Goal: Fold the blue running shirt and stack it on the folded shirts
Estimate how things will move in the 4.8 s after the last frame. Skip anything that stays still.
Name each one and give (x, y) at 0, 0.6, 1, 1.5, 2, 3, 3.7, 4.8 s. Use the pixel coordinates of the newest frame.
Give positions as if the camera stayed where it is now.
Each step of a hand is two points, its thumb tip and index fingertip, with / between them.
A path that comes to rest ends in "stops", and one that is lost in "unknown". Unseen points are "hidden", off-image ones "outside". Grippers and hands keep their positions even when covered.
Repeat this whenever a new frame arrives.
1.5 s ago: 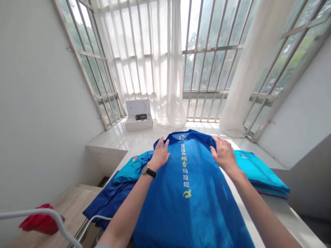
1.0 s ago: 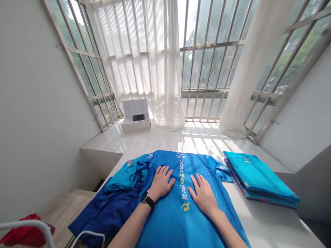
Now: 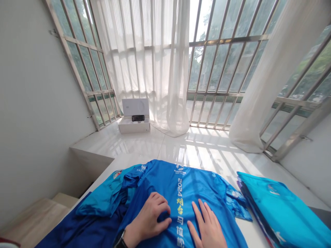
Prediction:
blue running shirt: (180, 234) (174, 243) (173, 246) outside (181, 239) stops
left hand: (169, 220)/(170, 216) (174, 219)/(166, 220) (170, 211)/(168, 214) (165, 207)/(168, 203) (145, 169)/(140, 166) (146, 167)/(141, 163) (136, 155)/(133, 160) (124, 156)/(129, 148)
right hand: (189, 222)/(192, 204) (190, 218)/(193, 203) (193, 198)/(197, 202) (195, 199)/(197, 196) stops

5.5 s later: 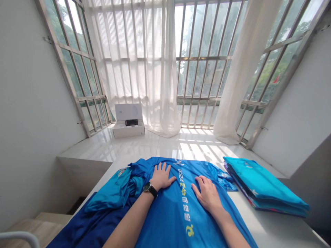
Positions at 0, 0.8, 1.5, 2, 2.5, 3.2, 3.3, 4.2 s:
blue running shirt: (187, 216) (187, 222) (189, 226) (190, 226) (191, 226) (192, 227) (192, 227) (190, 225)
left hand: (176, 177)/(170, 165) (176, 184)/(169, 171) (188, 186)/(183, 174) (189, 186)/(182, 173) (188, 185)/(182, 173) stops
right hand: (194, 184)/(195, 179) (190, 193)/(194, 180) (198, 190)/(197, 182) (217, 179)/(217, 179) (219, 182)/(222, 185) (209, 178)/(222, 179) (207, 178)/(216, 173) (207, 177)/(215, 169)

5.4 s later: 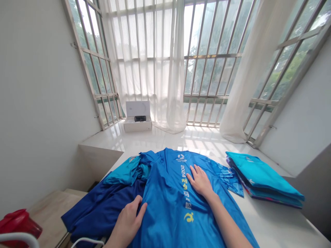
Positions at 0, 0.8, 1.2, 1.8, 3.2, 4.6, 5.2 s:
blue running shirt: (187, 205) (181, 205) (181, 205) (180, 205) stops
left hand: (145, 202)/(143, 209) (133, 184)/(133, 185) (148, 150)/(140, 156) (137, 142)/(135, 146) (162, 157)/(160, 149) (206, 177)/(202, 166) (206, 177)/(204, 166)
right hand: (188, 174)/(191, 167) (186, 175)/(190, 167) (187, 175)/(190, 167) (185, 174)/(189, 166) (202, 169)/(207, 164) (225, 176)/(228, 178) (223, 170)/(228, 163)

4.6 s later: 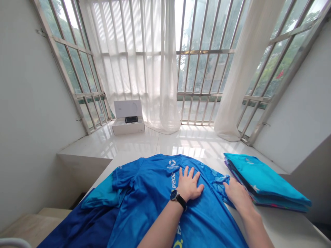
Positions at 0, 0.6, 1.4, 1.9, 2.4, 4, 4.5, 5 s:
blue running shirt: (177, 226) (177, 228) (177, 229) (176, 229) (177, 228) (171, 220) (173, 219) (174, 220)
left hand: (205, 185)/(200, 172) (206, 186)/(203, 172) (195, 172)/(195, 158) (195, 175)/(199, 172) (195, 175)/(196, 163) (208, 172)/(206, 164) (208, 171)/(205, 163) (208, 185)/(207, 174)
right hand: (226, 182)/(228, 183) (223, 175)/(227, 167) (211, 177)/(209, 177) (206, 178)/(205, 180) (214, 205)/(221, 208) unknown

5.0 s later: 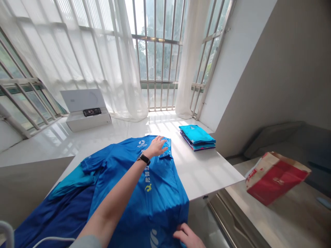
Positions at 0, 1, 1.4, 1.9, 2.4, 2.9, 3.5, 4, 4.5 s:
left hand: (167, 148)/(167, 141) (149, 186)/(147, 170) (152, 187)/(147, 169) (162, 143)/(159, 142) (160, 143)/(159, 143) (161, 141)/(157, 138) (160, 134)/(160, 136) (156, 135)/(157, 136) (154, 137)/(155, 137)
right hand: (175, 240)/(174, 241) (159, 144)/(163, 139) (160, 143)/(162, 138) (167, 137)/(165, 136) (165, 138)/(163, 137) (164, 137)/(163, 137) (165, 137)/(165, 136) stops

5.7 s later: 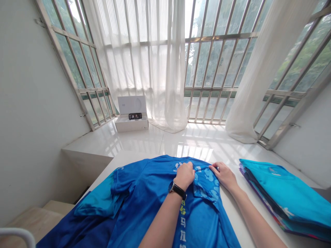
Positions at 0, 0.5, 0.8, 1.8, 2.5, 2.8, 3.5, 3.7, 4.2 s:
blue running shirt: (183, 237) (183, 236) (183, 236) (182, 234) (183, 246) (183, 246) (181, 245) (181, 244) (187, 228)
left hand: (194, 170)/(192, 169) (193, 171)/(191, 169) (193, 169)/(189, 168) (195, 168)/(189, 159) (205, 177)/(198, 166) (205, 177)/(198, 166) (209, 179)/(210, 178) (222, 196)/(220, 187) (220, 185)/(218, 178)
right hand: (210, 165)/(212, 169) (211, 166)/(212, 168) (211, 166)/(212, 169) (211, 166)/(212, 167) (222, 174)/(225, 171) (242, 240)/(240, 226) (220, 228)/(228, 212) outside outside

